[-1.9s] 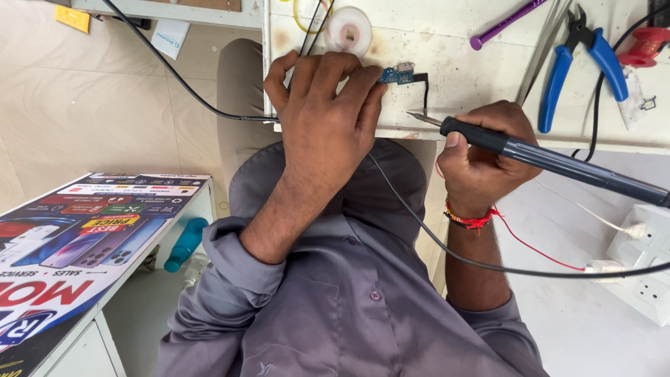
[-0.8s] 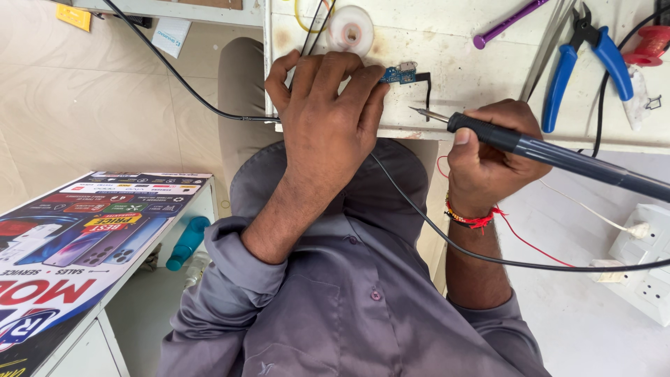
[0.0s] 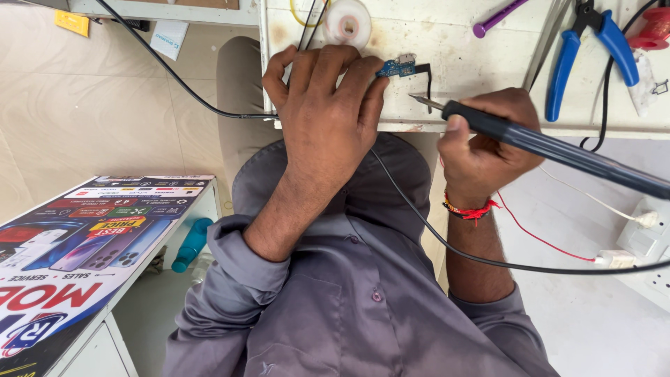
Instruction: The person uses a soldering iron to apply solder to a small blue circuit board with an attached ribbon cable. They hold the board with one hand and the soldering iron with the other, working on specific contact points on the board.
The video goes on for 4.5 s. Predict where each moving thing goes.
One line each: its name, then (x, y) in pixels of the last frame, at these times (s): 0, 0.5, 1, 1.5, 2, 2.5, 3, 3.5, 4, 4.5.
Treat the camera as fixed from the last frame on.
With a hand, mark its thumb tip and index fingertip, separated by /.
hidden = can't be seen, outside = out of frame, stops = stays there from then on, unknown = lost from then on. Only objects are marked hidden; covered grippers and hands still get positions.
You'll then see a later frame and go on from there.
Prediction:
dark grey soldering iron: (542, 146) (501, 175) (488, 168) (466, 164) (459, 162) (456, 168) (520, 183) (514, 177) (495, 177) (491, 175)
small blue circuit board with ribbon cable: (399, 67) (399, 67) (400, 62) (398, 62) (396, 64) (399, 62) (411, 91) (411, 89) (410, 82) (407, 77)
left hand: (383, 80)/(374, 63) (383, 82)/(375, 63) (390, 83)/(375, 65) (390, 82)/(375, 65) (390, 82)/(374, 65) (390, 81)/(375, 64) (383, 84)/(392, 84) (397, 93)/(394, 68) (397, 92)/(388, 73) (395, 92)/(385, 71)
right hand: (454, 114)/(470, 111) (465, 135)/(492, 120) (440, 114)/(462, 108) (418, 114)/(442, 105) (414, 113)/(437, 104) (419, 122)/(440, 112) (492, 149)/(516, 138) (484, 145)/(509, 133) (463, 139)/(490, 128) (459, 141)/(485, 134)

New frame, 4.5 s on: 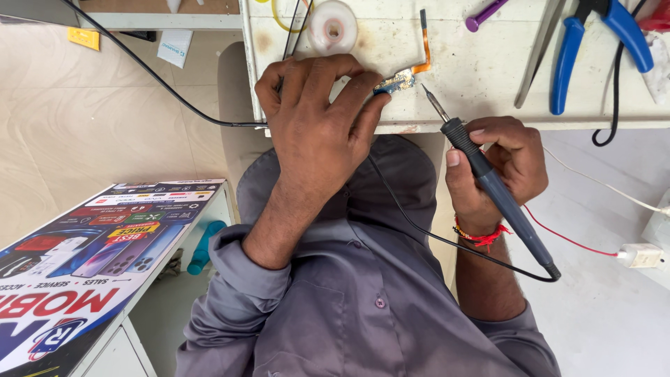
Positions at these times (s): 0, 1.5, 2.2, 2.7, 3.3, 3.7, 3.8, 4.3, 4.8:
dark grey soldering iron: (489, 180) (481, 174) (476, 175) (474, 177) (476, 176) (475, 175) (478, 178) stops
right hand: (453, 145)/(481, 136) (445, 140)/(466, 125) (441, 141)/(464, 128) (436, 143)/(461, 127) (438, 142)/(463, 127) stops

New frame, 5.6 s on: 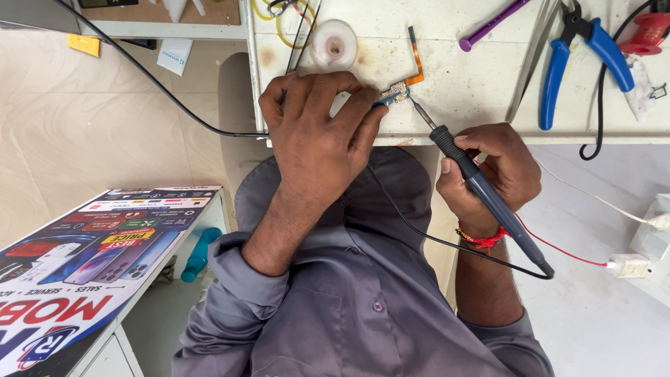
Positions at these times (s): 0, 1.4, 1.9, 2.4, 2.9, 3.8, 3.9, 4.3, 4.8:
dark grey soldering iron: (479, 185) (469, 188) (472, 186) (475, 187) (508, 138) (509, 82) stops
right hand: (441, 151)/(465, 138) (437, 154)/(449, 142) (439, 157)/(452, 142) (441, 159)/(456, 140) (471, 92)/(490, 83) (463, 45)/(490, 20) stops

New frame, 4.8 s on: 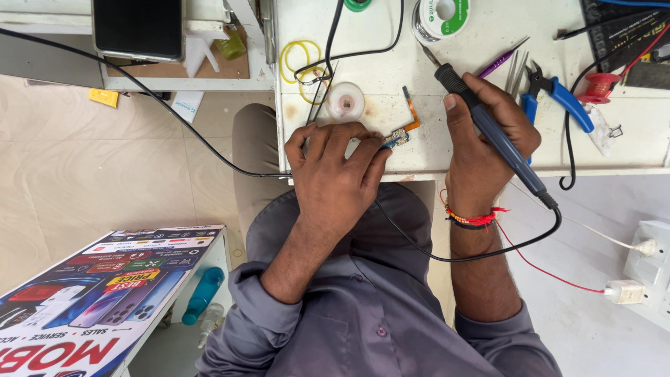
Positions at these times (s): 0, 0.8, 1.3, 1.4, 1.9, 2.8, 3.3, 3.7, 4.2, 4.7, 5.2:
dark grey soldering iron: (488, 126) (484, 124) (482, 123) (482, 123) (490, 144) (450, 215) (449, 216) stops
right hand: (448, 94)/(467, 77) (444, 94)/(465, 75) (444, 96)/(464, 75) (443, 96)/(464, 75) (454, 113)/(473, 98) (422, 190)/(437, 182) (418, 189)/(434, 182) (420, 192)/(427, 186) (424, 196)/(428, 189) (422, 192)/(424, 185) (422, 195)/(417, 188)

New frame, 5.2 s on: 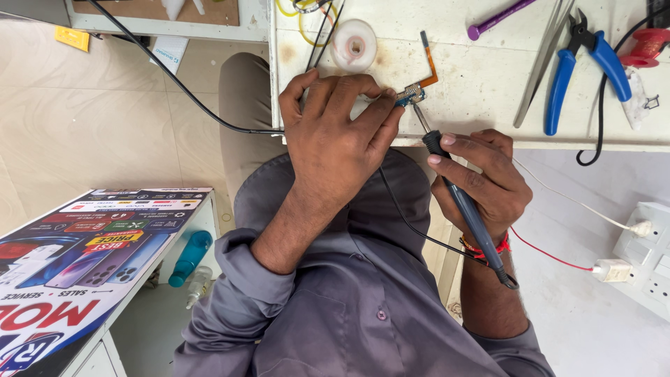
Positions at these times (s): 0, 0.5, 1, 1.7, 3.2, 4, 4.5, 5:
dark grey soldering iron: (462, 195) (462, 194) (468, 194) (470, 192) (482, 188) stops
right hand: (437, 167)/(434, 159) (438, 165)/(437, 158) (436, 159)/(443, 156) (439, 162)/(448, 153) (446, 156)/(458, 144) stops

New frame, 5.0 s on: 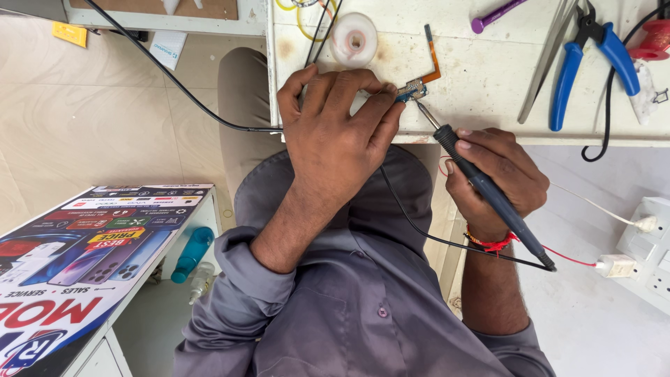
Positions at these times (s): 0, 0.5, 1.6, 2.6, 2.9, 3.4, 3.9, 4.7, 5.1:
dark grey soldering iron: (485, 185) (490, 185) (475, 185) (468, 185) (466, 187) (471, 182) (471, 187) (479, 184) (481, 184)
right hand: (449, 153)/(465, 143) (451, 153)/(470, 142) (447, 153)/(460, 145) (443, 156)/(446, 156) (440, 158)/(443, 158) (449, 155)/(452, 155) (443, 153)/(451, 155) (449, 152)/(464, 151) (450, 152)/(464, 152)

